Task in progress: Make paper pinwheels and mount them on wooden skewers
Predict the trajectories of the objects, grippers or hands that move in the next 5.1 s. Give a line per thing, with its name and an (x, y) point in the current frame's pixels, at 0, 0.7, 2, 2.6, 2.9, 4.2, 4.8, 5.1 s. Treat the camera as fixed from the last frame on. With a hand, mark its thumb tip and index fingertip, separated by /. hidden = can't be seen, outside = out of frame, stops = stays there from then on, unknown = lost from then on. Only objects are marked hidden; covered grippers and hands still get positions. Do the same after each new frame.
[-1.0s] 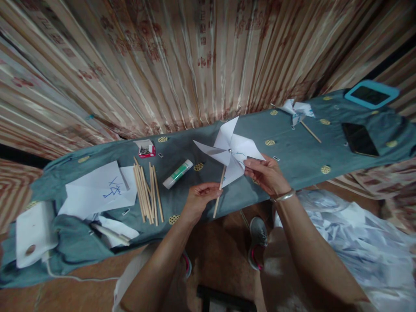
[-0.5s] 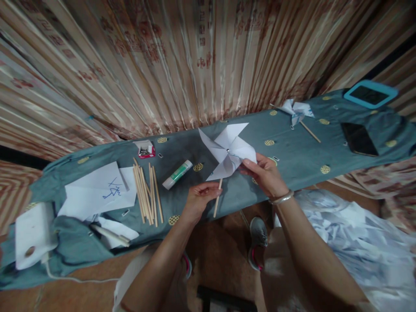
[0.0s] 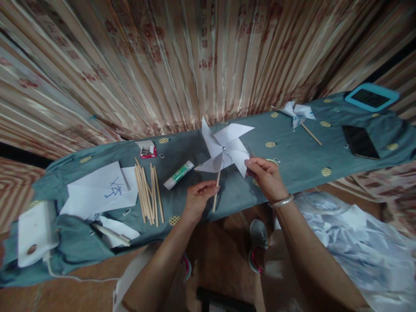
right hand: (245, 163)/(245, 165) (222, 176)/(225, 181) (249, 160)/(250, 161) (235, 169)/(237, 172) (227, 174)/(231, 179) (246, 163)/(247, 164) (233, 173)/(234, 177) (226, 178)/(231, 183)

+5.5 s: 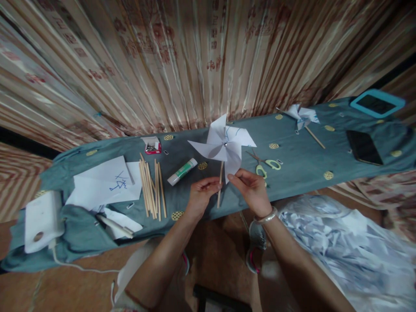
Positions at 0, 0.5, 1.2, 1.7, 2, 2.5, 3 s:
white paper pinwheel on a wooden skewer: (226, 146) (227, 146) (235, 150) (223, 145) (221, 144) (220, 143) (219, 138)
right hand: (227, 177)/(231, 183) (229, 175)/(232, 184) (262, 154)/(262, 156) (250, 162)/(251, 163) (243, 166)/(244, 171) (225, 175)/(231, 184) (221, 178)/(227, 188)

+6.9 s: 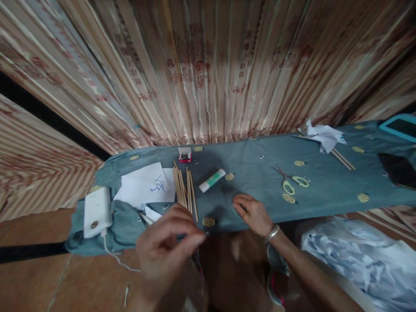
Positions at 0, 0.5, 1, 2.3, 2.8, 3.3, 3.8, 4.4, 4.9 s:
square white paper with blue scribble: (147, 186) (145, 185) (141, 183) (254, 194) (256, 193) (255, 186) (251, 196) (245, 167) (253, 191)
left hand: (212, 251)/(207, 253) (161, 193)/(159, 187) (154, 192)/(155, 191) (255, 214)/(257, 212) (248, 212)/(249, 207) (243, 193)/(241, 192) (245, 202)/(238, 193) (239, 183)/(238, 178) (240, 194)/(240, 189)
right hand: (232, 204)/(229, 208) (234, 205)/(231, 209) (234, 206)/(231, 209) (278, 212)/(266, 198) (266, 203)/(261, 202) (284, 190)/(288, 176) (266, 217)/(256, 198) (273, 202)/(284, 178) (275, 212)/(266, 191)

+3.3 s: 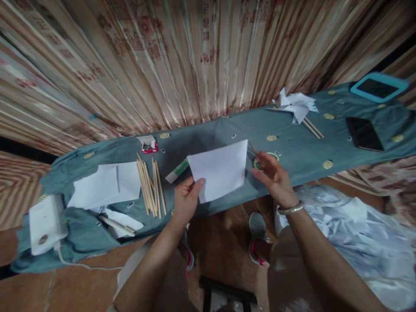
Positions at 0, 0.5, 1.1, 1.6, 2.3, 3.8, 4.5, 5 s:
square white paper with blue scribble: (219, 171) (217, 181) (205, 152) (219, 176) (225, 177) (225, 177) (227, 181) (227, 182)
left hand: (206, 180)/(207, 179) (212, 189)/(208, 179) (199, 171)/(202, 165) (207, 181)/(209, 175) (229, 208)/(236, 190) (226, 209)/(229, 190) (197, 212)/(199, 193) (204, 201)/(203, 188)
right hand: (251, 170)/(256, 154) (235, 200)/(224, 182) (238, 185)/(248, 158) (243, 193)/(232, 174) (240, 179)/(238, 170) (234, 184)/(241, 168) (255, 187)/(253, 173) (240, 185)/(241, 176)

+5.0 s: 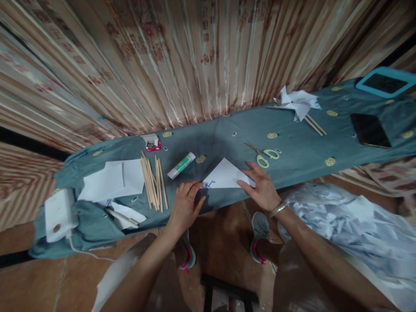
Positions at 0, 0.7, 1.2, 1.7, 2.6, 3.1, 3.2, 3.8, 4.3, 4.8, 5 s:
square white paper with blue scribble: (225, 177) (223, 175) (222, 172) (219, 172) (224, 184) (226, 186) (227, 182) (223, 164) (225, 176) (224, 187) (223, 184)
left hand: (203, 195)/(203, 184) (215, 187)/(215, 168) (212, 176)/(210, 173) (210, 176)/(208, 171) (205, 188)/(209, 185) (208, 192)/(213, 190) (207, 188)/(213, 184) (207, 176)/(208, 175) (210, 184)/(217, 180) (210, 202)/(222, 192) (216, 205)/(222, 194)
right hand: (239, 181)/(241, 173) (235, 184)/(234, 184) (259, 165)/(249, 161) (235, 173)/(232, 163) (254, 190)/(240, 179) (243, 194)/(233, 179) (249, 186)/(240, 177) (248, 171)/(244, 165) (247, 173)/(236, 166) (235, 201)/(221, 192) (237, 197)/(224, 193)

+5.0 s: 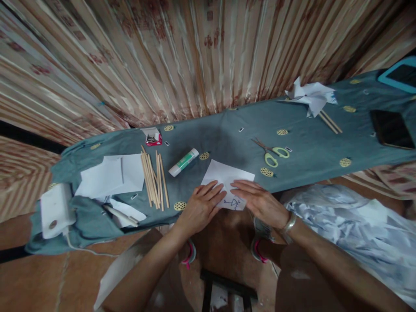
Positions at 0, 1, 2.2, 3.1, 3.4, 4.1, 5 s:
square white paper with blue scribble: (228, 184) (216, 175) (216, 174) (221, 175) (220, 177) (222, 176) (229, 176)
left hand: (219, 206)/(227, 194) (218, 203)/(225, 187) (224, 208)/(223, 184) (215, 208)/(217, 188) (197, 216)/(200, 196) (206, 195)/(206, 178) (218, 195)/(222, 189)
right hand: (243, 198)/(228, 194) (227, 168)/(226, 170) (226, 166)/(226, 168) (240, 174)/(250, 156) (251, 171)/(259, 155) (235, 179)/(238, 167) (252, 184)/(240, 183)

